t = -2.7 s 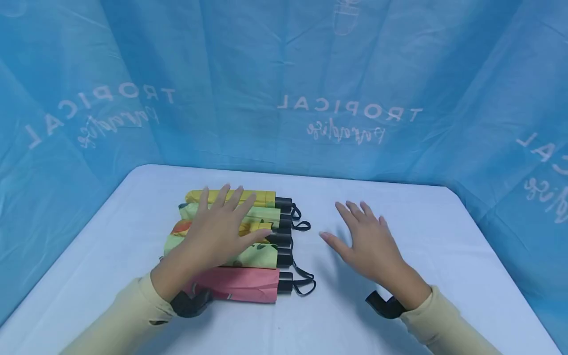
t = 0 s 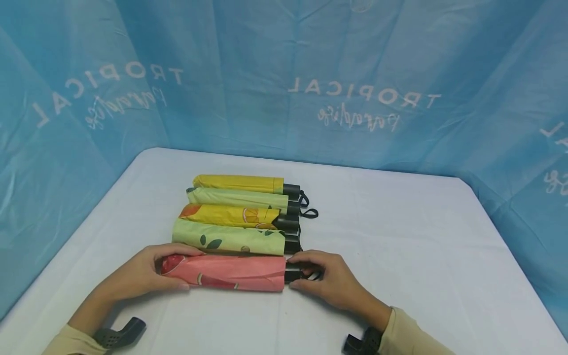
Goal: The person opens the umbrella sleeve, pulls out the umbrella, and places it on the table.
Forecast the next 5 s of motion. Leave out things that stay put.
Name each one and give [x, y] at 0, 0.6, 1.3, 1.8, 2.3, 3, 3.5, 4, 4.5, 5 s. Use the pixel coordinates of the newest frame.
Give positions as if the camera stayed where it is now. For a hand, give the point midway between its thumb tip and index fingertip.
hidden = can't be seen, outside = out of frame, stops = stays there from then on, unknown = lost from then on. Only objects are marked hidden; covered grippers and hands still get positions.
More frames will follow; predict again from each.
black and pink folded umbrella: [294, 273] [297, 273] [303, 276] [306, 277] [311, 278] [320, 281] [328, 281] [331, 281] [338, 280] [350, 282]
right hand: [284, 272] [293, 272] [307, 276] [311, 276] [322, 277] [342, 281] [361, 281] [369, 282] [382, 282] [400, 286]

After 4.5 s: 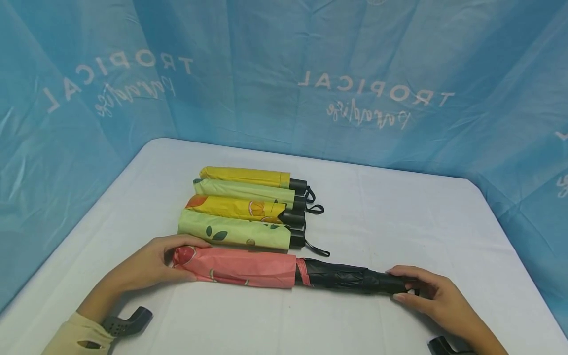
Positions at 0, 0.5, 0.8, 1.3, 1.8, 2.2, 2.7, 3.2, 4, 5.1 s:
black and pink folded umbrella: [346, 277] [360, 279] [369, 281] [379, 281] [386, 284] [361, 274] stops
left hand: [198, 260] [198, 259] [197, 259] [196, 259] [196, 259] [149, 219] [191, 199] [196, 209] [207, 223] [207, 233]
right hand: [386, 281] [405, 286] [413, 288] [423, 289] [432, 290] [437, 272] [327, 218] [285, 230] [284, 239] [288, 241]

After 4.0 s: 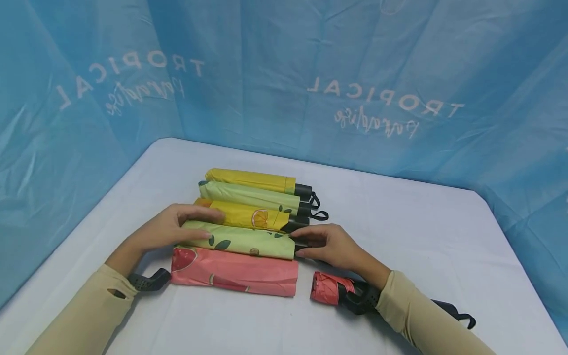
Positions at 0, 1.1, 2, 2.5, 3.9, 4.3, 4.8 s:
black and pink folded umbrella: [301, 249] [302, 249] [305, 250] [311, 249] [328, 252] [334, 254] [340, 256]
right hand: [288, 245] [291, 247] [300, 249] [310, 247] [342, 252] [353, 252] [359, 254]

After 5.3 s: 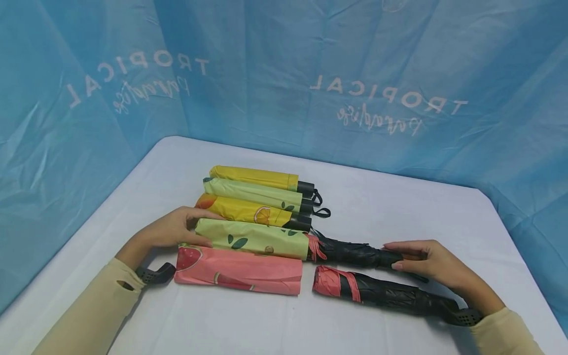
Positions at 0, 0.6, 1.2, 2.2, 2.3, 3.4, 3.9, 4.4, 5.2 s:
light green leaf-print umbrella sleeve: [251, 240] [251, 238] [252, 238] [235, 241] stops
black and pink folded umbrella: [352, 253] [359, 254] [369, 257] [385, 261] [384, 260] [364, 251] stops
left hand: [213, 232] [214, 232] [213, 231] [184, 212] [176, 202] [238, 202] [228, 214] [221, 213] [220, 213]
right hand: [381, 253] [396, 258] [411, 262] [428, 267] [429, 265] [290, 212] [287, 223] [290, 223] [301, 225]

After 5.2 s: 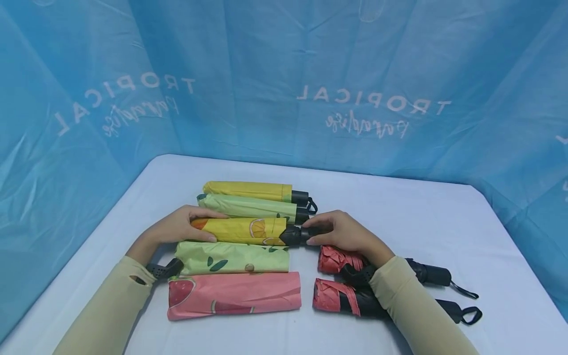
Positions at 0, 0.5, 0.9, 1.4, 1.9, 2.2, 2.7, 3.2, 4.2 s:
black and yellow folded umbrella: [297, 235] [299, 234] [301, 234] [306, 235] [311, 235] [315, 235] [320, 234] [327, 235] [347, 236]
right hand: [298, 234] [303, 232] [308, 231] [320, 233] [326, 234] [333, 234] [342, 234] [356, 234] [380, 237]

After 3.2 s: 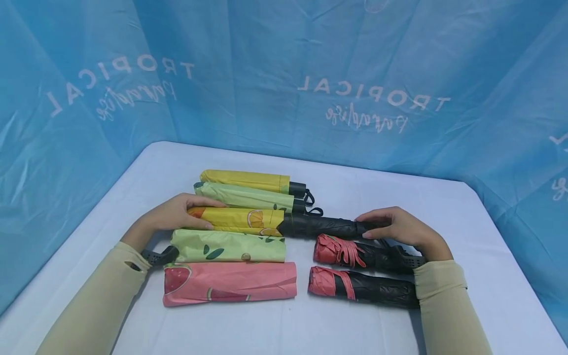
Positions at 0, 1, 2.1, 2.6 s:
black and yellow folded umbrella: [323, 228] [343, 229] [366, 232] [367, 233]
left hand: [213, 216] [213, 216] [210, 212] [190, 184]
right hand: [352, 228] [376, 231] [404, 233] [389, 194]

